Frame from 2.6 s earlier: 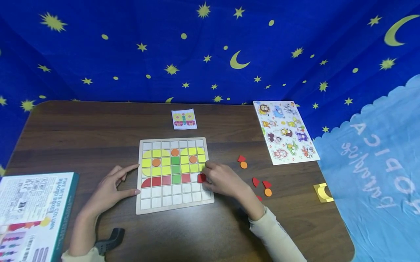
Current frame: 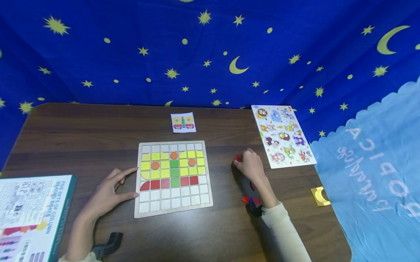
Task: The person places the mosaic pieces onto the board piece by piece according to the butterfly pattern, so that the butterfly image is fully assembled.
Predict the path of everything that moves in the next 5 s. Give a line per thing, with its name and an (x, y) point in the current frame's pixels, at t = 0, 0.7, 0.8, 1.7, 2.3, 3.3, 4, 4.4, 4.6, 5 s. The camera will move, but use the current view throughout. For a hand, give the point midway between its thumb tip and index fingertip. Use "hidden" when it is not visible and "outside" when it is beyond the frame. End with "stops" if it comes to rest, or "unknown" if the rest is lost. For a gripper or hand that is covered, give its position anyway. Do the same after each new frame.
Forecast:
red quarter-circle tile: (238, 158) (204, 177) stops
red quarter-circle tile: (253, 186) (253, 186) (253, 186) (253, 186) hidden (253, 184) (222, 179) (191, 184) (180, 188) (153, 194)
right hand: (236, 164) (200, 179) (200, 179) (199, 181) (235, 182) (253, 187) (221, 182) (190, 187) (178, 191) (153, 196)

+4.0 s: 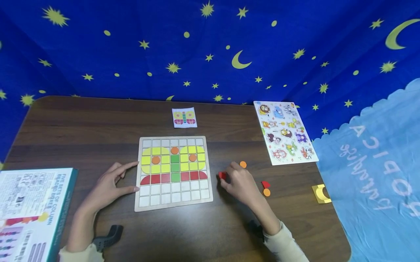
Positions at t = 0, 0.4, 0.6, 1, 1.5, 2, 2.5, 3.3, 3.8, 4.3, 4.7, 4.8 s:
red quarter-circle tile: (222, 175) (191, 180) (180, 184) (153, 190) (143, 188) stops
orange round tile: (243, 164) (243, 164) (243, 164) (243, 164) (243, 164) (243, 164) (243, 164) (243, 164) (243, 165) (243, 165) (236, 167) (230, 167)
right hand: (222, 179) (190, 183) (178, 187) (153, 191) (145, 190) (144, 188) (151, 188) (220, 165) (239, 166) (242, 169) (234, 171) (229, 172)

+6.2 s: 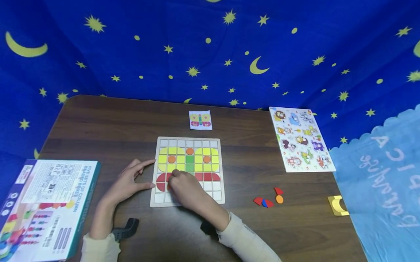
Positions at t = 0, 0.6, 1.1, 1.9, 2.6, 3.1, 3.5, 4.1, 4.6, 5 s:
red quarter-circle tile: (258, 201) (258, 201) (258, 201) (259, 199) (259, 198) (251, 190) (249, 192) (249, 190) (244, 191) (222, 188)
right hand: (168, 186) (169, 186) (199, 186) (245, 198) (259, 201) (251, 196) (249, 193) (246, 193) (240, 192) (218, 189)

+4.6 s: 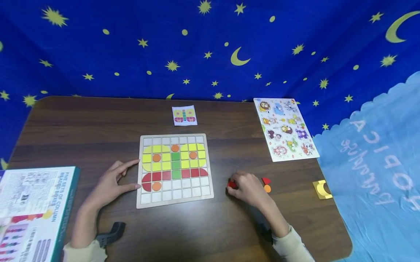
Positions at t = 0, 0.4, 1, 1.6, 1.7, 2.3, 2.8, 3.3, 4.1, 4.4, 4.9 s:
red quarter-circle tile: (232, 184) (210, 183) (169, 186) (165, 185) stops
blue semicircle tile: (252, 194) (252, 194) (252, 194) (252, 194) (252, 194) (252, 194) (252, 194) (253, 193) (239, 190) (226, 185) (201, 183)
right hand: (228, 186) (206, 185) (164, 187) (162, 186) (162, 187) (194, 186) (241, 193) (253, 196) (239, 191) (227, 187) (200, 185)

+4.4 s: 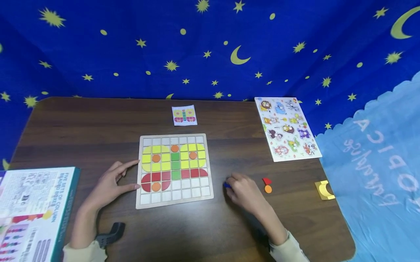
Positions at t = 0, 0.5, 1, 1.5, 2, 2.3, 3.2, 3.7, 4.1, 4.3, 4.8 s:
blue semicircle tile: (226, 186) (201, 183) (178, 184) stops
right hand: (227, 188) (200, 185) (178, 185) (174, 183) (174, 181) (179, 183) (244, 194) (259, 197) (259, 197) (259, 197) (257, 200)

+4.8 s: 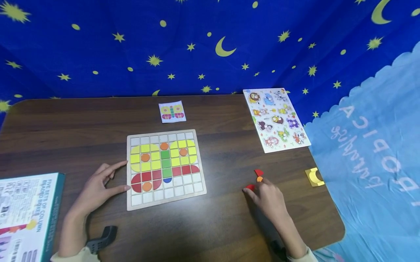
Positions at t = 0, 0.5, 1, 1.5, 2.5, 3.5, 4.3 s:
red quarter-circle tile: (250, 188) (247, 184) (229, 182) (194, 181) (178, 180) stops
right hand: (249, 193) (245, 189) (230, 185) (194, 184) (177, 181) (242, 181) (259, 182)

